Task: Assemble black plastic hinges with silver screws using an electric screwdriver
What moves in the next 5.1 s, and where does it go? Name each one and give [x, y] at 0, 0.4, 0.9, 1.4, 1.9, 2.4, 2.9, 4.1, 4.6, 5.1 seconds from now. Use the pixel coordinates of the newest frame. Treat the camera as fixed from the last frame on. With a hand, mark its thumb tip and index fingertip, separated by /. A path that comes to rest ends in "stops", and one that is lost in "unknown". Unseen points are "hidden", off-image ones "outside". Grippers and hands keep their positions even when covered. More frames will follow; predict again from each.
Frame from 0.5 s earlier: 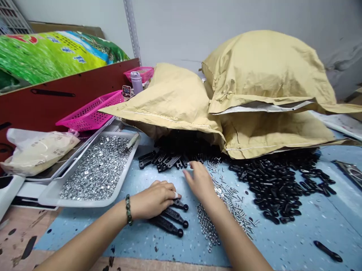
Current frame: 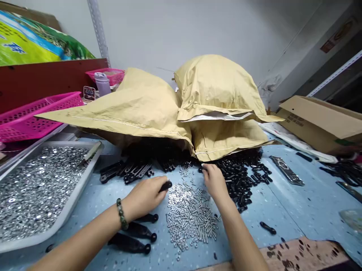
black plastic hinge: [164, 187] [155, 185] [158, 189] [135, 183] [144, 191] [149, 209] [144, 220] stops
short black plastic link: [201, 170] [181, 181] [171, 185] [147, 178] [156, 190] [159, 210] [156, 221] stops
short black plastic link: hidden hidden hidden hidden hidden hidden hidden [201, 177] [167, 186] [161, 182]
left hand: [166, 190]/[167, 190] [166, 190]/[160, 186] [167, 190]/[160, 197] [140, 185]/[140, 187] [151, 193]/[156, 189] [153, 205]/[159, 206] [141, 186]/[148, 182] [164, 191]/[164, 187] [167, 190]/[166, 188] [159, 190]/[154, 193]
right hand: [199, 173]/[195, 170] [182, 179]/[182, 172] [169, 187]/[169, 181] [163, 202]/[165, 205] [166, 202]/[164, 198] [168, 209]/[163, 208] [170, 174]/[169, 172] [197, 167]/[198, 168] [169, 185]/[166, 185] [171, 194]/[168, 191]

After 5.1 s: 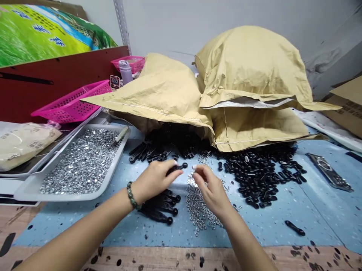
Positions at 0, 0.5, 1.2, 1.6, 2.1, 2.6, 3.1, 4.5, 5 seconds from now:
black plastic hinge: [176, 168] [171, 172] [174, 184] hidden hidden hidden hidden hidden hidden
short black plastic link: [183, 166] [180, 173] [181, 187] hidden hidden hidden hidden hidden hidden
left hand: [181, 172]/[177, 174] [172, 175]/[175, 174] [173, 183]/[175, 185] [199, 166]/[204, 164] [198, 168]/[202, 170] [201, 163]/[204, 166] [172, 188]/[172, 193] [158, 192]/[160, 191] [163, 201]/[166, 204]
right hand: [193, 178]/[190, 175] [183, 182]/[184, 176] [185, 190]/[180, 189] [210, 172]/[205, 169] [211, 170]/[205, 169] [210, 167]/[205, 168] [207, 168]/[205, 171] [175, 195]/[172, 198] [188, 195]/[185, 194]

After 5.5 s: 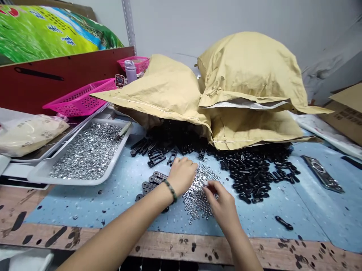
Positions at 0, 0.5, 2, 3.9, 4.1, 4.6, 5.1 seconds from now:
green electric screwdriver: hidden hidden [301, 234] [191, 174] [186, 170] [189, 182] hidden
left hand: [194, 172]/[195, 172] [171, 174]/[174, 176] [158, 207]/[159, 177] [166, 205]/[165, 175] stops
right hand: [205, 187]/[204, 187] [190, 193]/[189, 191] [302, 229]/[309, 212] [170, 174]/[169, 168] [169, 173]/[167, 165] [166, 180]/[164, 172] unknown

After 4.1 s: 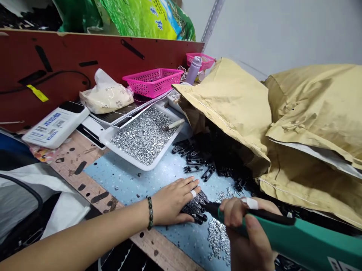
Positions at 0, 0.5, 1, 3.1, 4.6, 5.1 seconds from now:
green electric screwdriver: [300, 241] outside hidden hidden hidden hidden
left hand: [195, 222]/[202, 188] [195, 221]/[202, 189] [195, 222]/[202, 189] outside outside outside
right hand: [249, 215]/[249, 204] [244, 222]/[246, 212] unknown

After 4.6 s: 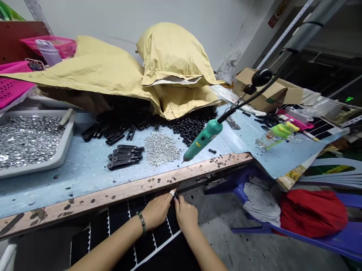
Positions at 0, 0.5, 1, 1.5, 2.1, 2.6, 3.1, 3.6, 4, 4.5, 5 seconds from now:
black scalloped strip of adhesive pads: [174, 213] [199, 198] [148, 188] [92, 177] [120, 201] [124, 201] [129, 197] [113, 185] [122, 196] [130, 202] [131, 182]
left hand: [168, 204]/[177, 190] [174, 201]/[178, 198] [151, 178]/[154, 172] [111, 156]/[116, 151] [97, 184]/[115, 166] [90, 192]/[113, 169] [98, 179]/[116, 167] [94, 167]/[106, 158] [98, 178]/[109, 164] [105, 186]/[117, 168] [102, 174]/[115, 167]
right hand: [177, 200]/[177, 200] [201, 186]/[197, 190] [160, 184]/[158, 169] [154, 139]/[158, 142] [120, 157]/[127, 163] [121, 160]/[126, 166] [125, 164]/[129, 165] [113, 154]/[103, 144] [121, 157]/[121, 158] [122, 161]/[124, 163] [118, 162]/[117, 157]

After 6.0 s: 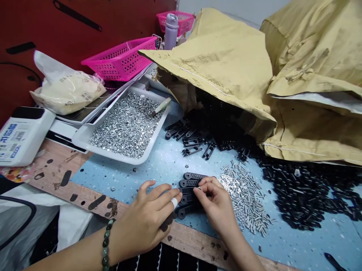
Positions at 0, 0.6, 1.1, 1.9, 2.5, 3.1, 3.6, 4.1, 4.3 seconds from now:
black plastic hinge: [191, 211] [191, 211] [191, 211] [191, 211] [191, 211] [191, 211] [191, 211] [185, 236] [187, 219]
black plastic hinge: [191, 200] [191, 200] [191, 200] [191, 200] [191, 200] [191, 200] [191, 200] [186, 237] [184, 217]
black plastic hinge: [189, 192] [189, 192] [189, 192] [189, 192] [189, 192] [189, 192] [189, 192] [183, 228] [179, 210]
black plastic hinge: [191, 183] [191, 183] [191, 183] [191, 183] [191, 183] [191, 183] [191, 183] [176, 206] [178, 189]
black plastic hinge: [196, 177] [196, 177] [196, 177] [196, 177] [196, 177] [196, 177] [196, 177] [177, 199] [178, 181]
black scalloped strip of adhesive pads: [167, 221] [184, 198] [172, 210] hidden hidden hidden hidden hidden hidden
left hand: [168, 212]/[185, 199] [172, 199]/[192, 182] [173, 202]/[190, 191] [172, 192]/[192, 172] [183, 193]/[197, 178] [186, 203]/[198, 173] [189, 204]/[202, 176] [189, 208]/[194, 219] [169, 185]/[172, 183]
right hand: [196, 186]/[199, 197] [196, 196]/[198, 205] [199, 179]/[202, 189] [208, 177]/[210, 188] [203, 170]/[206, 181] [192, 208]/[192, 184] [212, 215]/[208, 193] [207, 197]/[195, 194] [198, 177]/[193, 188]

